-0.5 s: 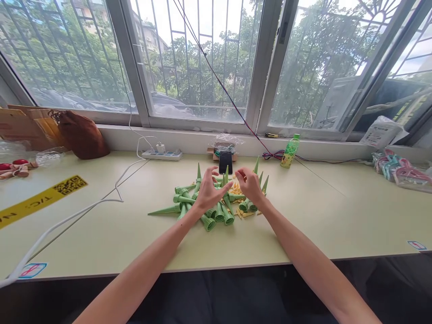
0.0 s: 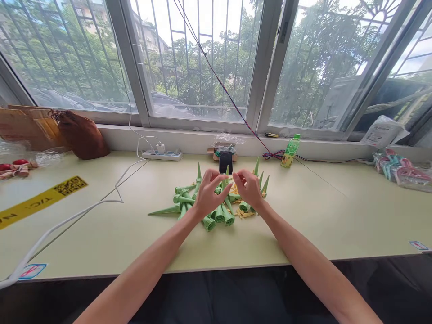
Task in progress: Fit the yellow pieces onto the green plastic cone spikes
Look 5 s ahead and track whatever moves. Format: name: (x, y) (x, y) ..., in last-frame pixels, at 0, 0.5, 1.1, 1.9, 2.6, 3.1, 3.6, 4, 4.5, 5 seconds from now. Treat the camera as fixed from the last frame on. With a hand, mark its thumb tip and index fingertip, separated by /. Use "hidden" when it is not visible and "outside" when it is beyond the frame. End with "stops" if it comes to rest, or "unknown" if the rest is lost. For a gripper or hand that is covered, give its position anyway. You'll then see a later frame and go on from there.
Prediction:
green plastic cone spike: (223, 184) (224, 185) (224, 186) (225, 181) (216, 174) stops
left hand: (231, 185)/(230, 180) (229, 183)/(231, 182) (224, 179)/(226, 180) (229, 185)/(226, 190) (221, 174)/(220, 181) (224, 174)/(224, 175) (223, 174)/(223, 179) stops
right hand: (234, 174)/(236, 182) (233, 176)/(236, 186) (238, 173)/(237, 177) (238, 174)/(234, 174) (231, 178)/(229, 179) (227, 181)/(225, 181) (227, 182)/(224, 181) (226, 181)/(224, 182) (227, 180)/(230, 190) (225, 183)/(224, 183)

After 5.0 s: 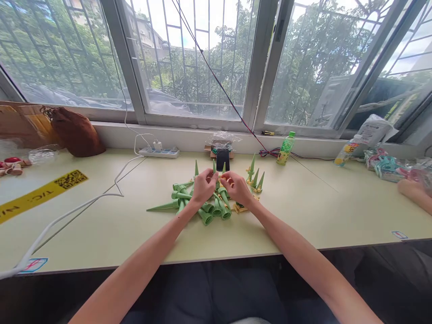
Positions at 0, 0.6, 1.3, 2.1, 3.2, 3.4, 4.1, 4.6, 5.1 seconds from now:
right hand: (221, 180)/(221, 180) (223, 178)/(226, 188) (222, 180)/(221, 179) (223, 178)/(226, 187) (223, 178)/(223, 183) (222, 180)/(221, 180) (223, 177)/(226, 188) (221, 181)/(222, 181) (221, 180)/(225, 186)

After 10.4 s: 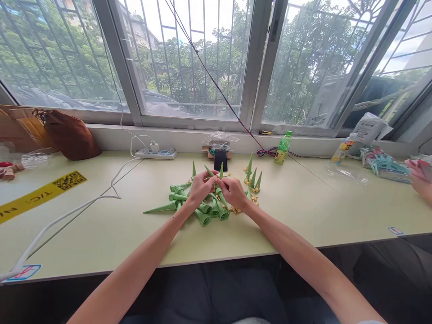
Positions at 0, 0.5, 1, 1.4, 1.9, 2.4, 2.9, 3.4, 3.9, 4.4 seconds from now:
green plastic cone spike: (210, 173) (210, 173) (211, 174) (210, 174) (216, 175) (262, 153) (261, 157) (258, 162) (257, 163) (256, 165)
right hand: (217, 180)/(223, 191) (226, 173)/(227, 183) (222, 176)/(218, 175) (218, 179)/(215, 174) (219, 181)/(216, 173) (259, 156)/(262, 148) (258, 158)/(258, 158) (255, 162)/(255, 163) stops

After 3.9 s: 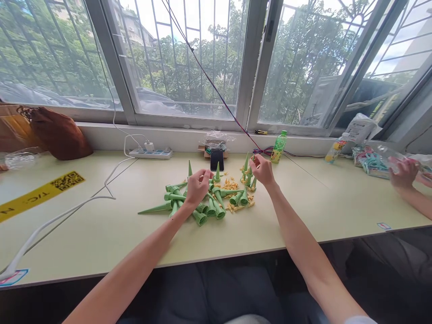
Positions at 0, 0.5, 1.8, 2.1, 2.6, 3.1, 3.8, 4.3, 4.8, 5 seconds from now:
green plastic cone spike: (253, 163) (252, 164) hidden hidden hidden (228, 170) (240, 169) (242, 169) (247, 165) (249, 164)
left hand: (211, 171)/(215, 177) (211, 171)/(215, 177) (214, 177)/(217, 175) (214, 177)/(217, 176) (214, 177)/(216, 177) stops
right hand: (251, 160)/(251, 163) (250, 161)/(250, 163) (226, 182)/(220, 177) (227, 184)/(221, 180) (228, 181)/(222, 180) (231, 176)/(228, 175) (238, 174)/(238, 170) (241, 170)/(241, 170) (244, 168)/(243, 166) (246, 167)/(245, 165)

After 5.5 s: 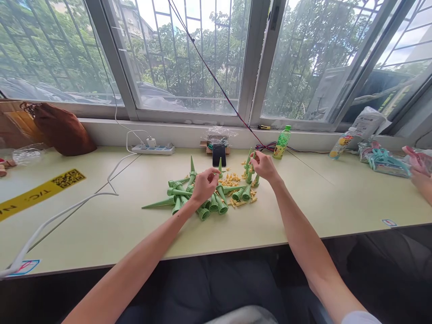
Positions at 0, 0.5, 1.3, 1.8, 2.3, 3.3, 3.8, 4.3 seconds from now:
right hand: (252, 159)/(250, 159) (253, 159)/(252, 159) (252, 159)/(254, 159) (263, 147)/(262, 148) unknown

